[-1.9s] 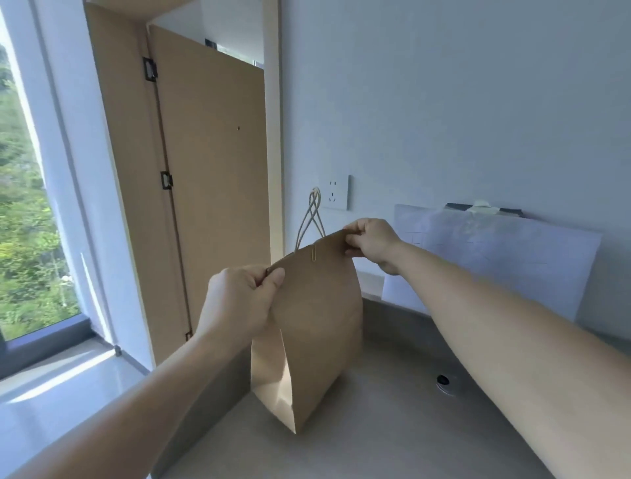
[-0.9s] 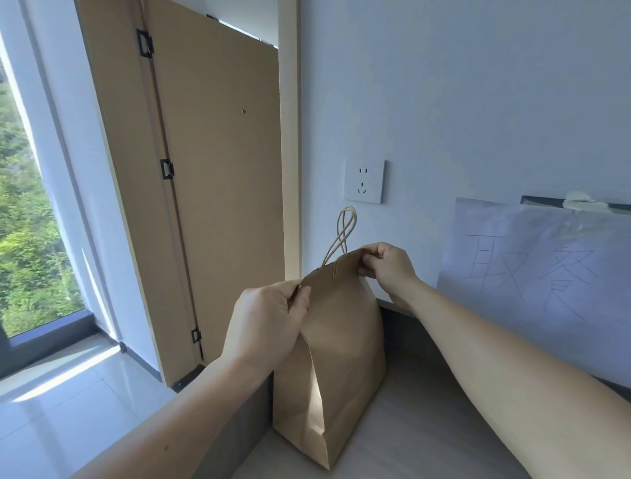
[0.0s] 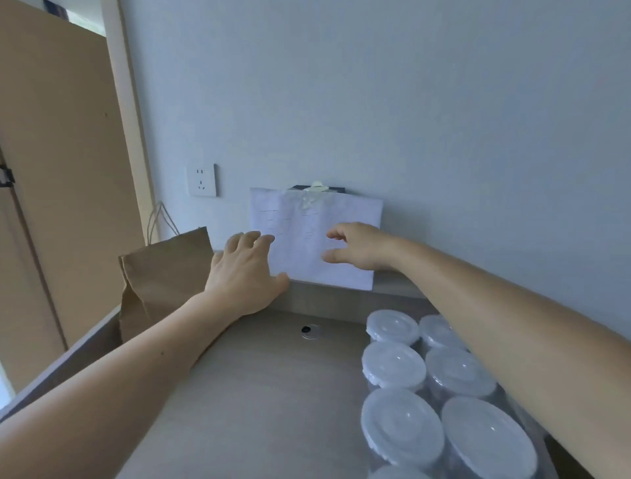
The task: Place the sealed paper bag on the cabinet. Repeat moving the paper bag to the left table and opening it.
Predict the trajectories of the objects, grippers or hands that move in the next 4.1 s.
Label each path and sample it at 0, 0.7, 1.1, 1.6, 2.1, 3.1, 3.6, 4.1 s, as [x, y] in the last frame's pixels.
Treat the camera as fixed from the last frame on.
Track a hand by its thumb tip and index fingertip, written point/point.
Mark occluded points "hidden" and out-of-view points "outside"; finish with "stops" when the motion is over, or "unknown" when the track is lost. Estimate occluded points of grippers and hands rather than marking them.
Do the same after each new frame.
left hand: [285, 268]/[270, 229] [628, 338]/[590, 286] outside outside outside outside outside outside
right hand: [320, 254]/[329, 231] outside outside outside outside outside outside outside

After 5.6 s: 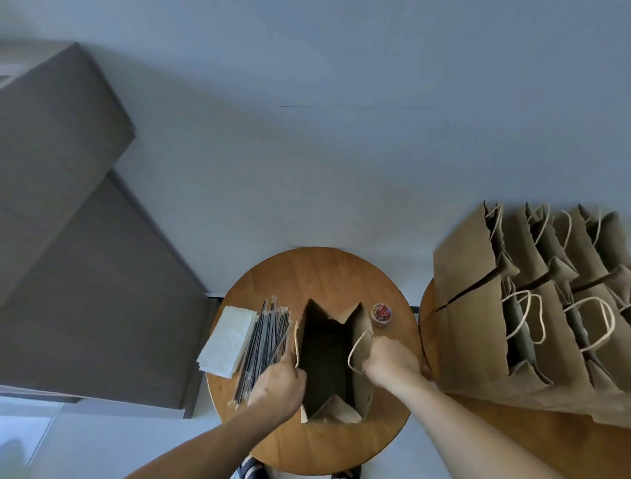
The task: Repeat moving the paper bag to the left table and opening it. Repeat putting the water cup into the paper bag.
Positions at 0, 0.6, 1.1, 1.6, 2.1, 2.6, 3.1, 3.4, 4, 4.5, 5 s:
brown paper bag: [333, 363] [328, 364] [302, 348] [302, 348] [302, 348] [302, 348] [302, 348] [302, 348] [302, 348] [302, 348] [325, 372]
clear lidded water cup: hidden hidden hidden outside outside outside outside outside [45, 86] [306, 251] [320, 297]
left hand: [295, 365]/[293, 353] [309, 361]/[291, 343] [281, 319]/[270, 282] [142, 189]/[119, 139] outside outside outside outside outside [265, 335]/[270, 295] [309, 358]/[298, 361]
right hand: [365, 357]/[370, 358] [353, 338]/[366, 344] [336, 294]/[346, 286] [222, 189]/[243, 171] outside outside outside outside outside [279, 257]/[311, 201] [305, 314]/[320, 256]

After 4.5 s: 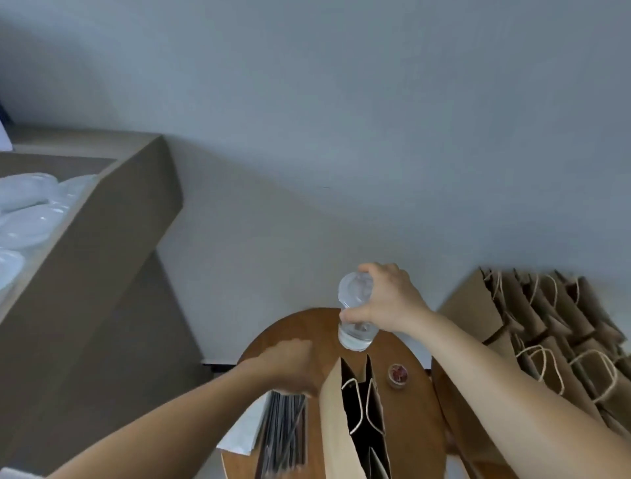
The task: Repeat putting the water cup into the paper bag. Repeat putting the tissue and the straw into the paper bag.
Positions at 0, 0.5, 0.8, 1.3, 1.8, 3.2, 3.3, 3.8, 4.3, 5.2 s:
brown paper bag: [353, 423] [372, 434] [374, 436] [374, 427] [379, 426] [366, 424] stops
clear lidded water cup: [357, 310] [370, 354] [371, 389] [355, 418] [355, 431] hidden hidden hidden hidden hidden
white tissue: [244, 427] [244, 427] [244, 427] [244, 427] [244, 427] [244, 427] [244, 427] [244, 427] [246, 407] [256, 399]
left hand: [315, 395]/[311, 354] [351, 421]/[337, 426] [330, 420]/[329, 425] [329, 423]/[328, 423] [332, 415]/[329, 419] [261, 373]/[257, 357] [243, 382]/[241, 370] [223, 402]/[219, 395] [225, 404]/[223, 398] [252, 402]/[253, 402]
right hand: [340, 316]/[358, 266] [359, 371]/[362, 315] [378, 420]/[355, 360] [353, 439]/[358, 387] [352, 451]/[355, 403] [299, 347]/[307, 360] [286, 359]/[294, 372] [256, 410]/[266, 422] [260, 409]/[262, 420] [289, 416]/[297, 428]

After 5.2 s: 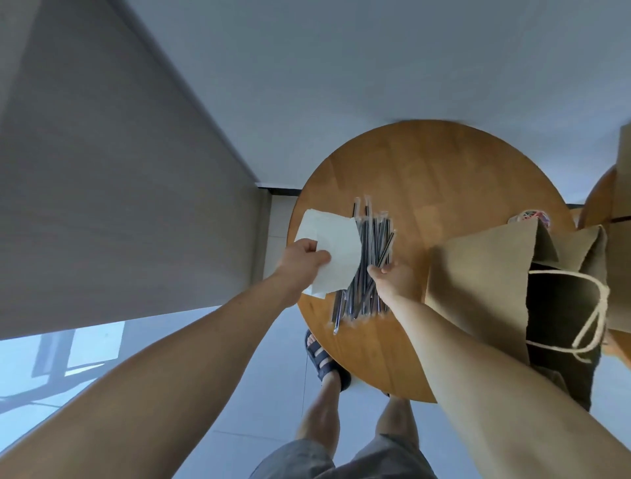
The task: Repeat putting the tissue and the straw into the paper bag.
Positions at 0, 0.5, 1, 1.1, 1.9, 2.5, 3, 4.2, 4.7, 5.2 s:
brown paper bag: [518, 301] [518, 301] [518, 301] [518, 301] [518, 301] [528, 350] [530, 336] [549, 331] [527, 320] [526, 334]
white tissue: [330, 249] [328, 249] [396, 235] [417, 242] outside [589, 291] [500, 293] [552, 333] hidden hidden
wrapped black straw: [376, 275] [373, 265] [424, 256] [438, 265] outside [598, 275] [509, 312] [551, 330] hidden hidden
left hand: [326, 255]/[327, 254] [318, 245]/[318, 247] [425, 232]/[406, 243] [444, 238]/[434, 240] [541, 323]/[523, 235] [474, 304]/[475, 322] [480, 303]/[488, 314] [530, 320]/[515, 313] [620, 403]/[569, 324] [538, 324]/[544, 345]
right hand: [369, 263]/[380, 277] [373, 262]/[377, 273] [416, 234]/[421, 252] [430, 244]/[436, 259] outside [572, 276]/[585, 267] [514, 321]/[505, 312] outside outside/[569, 298] [602, 298]/[604, 243]

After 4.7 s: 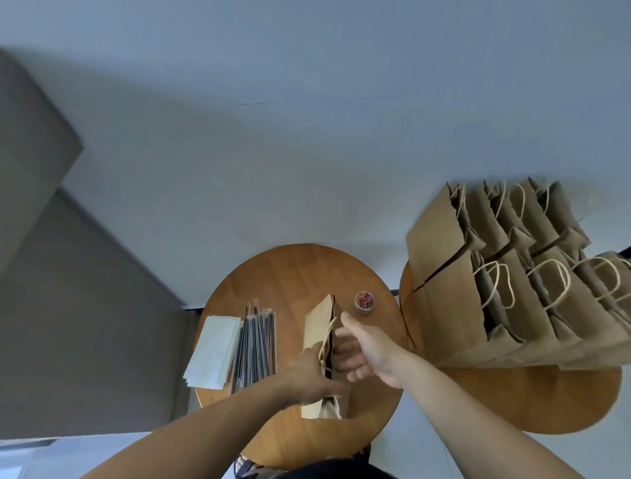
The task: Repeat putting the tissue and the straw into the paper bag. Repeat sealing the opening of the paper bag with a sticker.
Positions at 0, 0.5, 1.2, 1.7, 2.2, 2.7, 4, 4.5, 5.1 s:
brown paper bag: [325, 358] [329, 367] [344, 367] [349, 352] [347, 349] [348, 348] [349, 350] [347, 354] [340, 364]
small red clip: hidden hidden hidden hidden hidden hidden hidden [361, 272] [347, 298]
left hand: [349, 386]/[340, 352] [320, 355]/[317, 365] [331, 346]/[326, 346] [336, 329]/[326, 338] [330, 326]/[331, 332] [330, 326]/[332, 331] [330, 328]/[332, 333] [330, 330]/[327, 336] [326, 341]/[325, 345]
right hand: [342, 314]/[332, 335] [349, 332]/[338, 301] [355, 353]/[371, 356] [380, 296]/[380, 306] [365, 302]/[366, 305] [363, 300]/[363, 296] [365, 289]/[365, 293] [362, 271]/[356, 271] [349, 301]/[349, 300]

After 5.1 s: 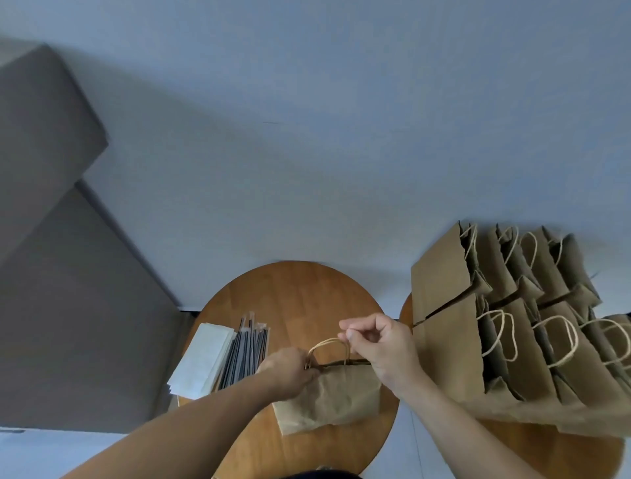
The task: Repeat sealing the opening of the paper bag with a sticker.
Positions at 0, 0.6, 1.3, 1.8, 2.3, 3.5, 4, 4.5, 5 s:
small red clip: [344, 330] [350, 335] [334, 365] [335, 361] hidden [331, 354] [329, 355] [332, 360] [334, 357]
left hand: [317, 369]/[316, 373] [318, 373]/[317, 375] [323, 364]/[320, 362] [330, 373]/[326, 364] [331, 360]/[326, 366] stops
right hand: [347, 333]/[346, 331] [340, 341]/[341, 321] [337, 362]/[337, 362] [337, 356]/[334, 356] [342, 357]/[337, 356] [334, 356]/[330, 350] [333, 360]/[325, 351] [336, 366]/[328, 356] [337, 357]/[331, 353]

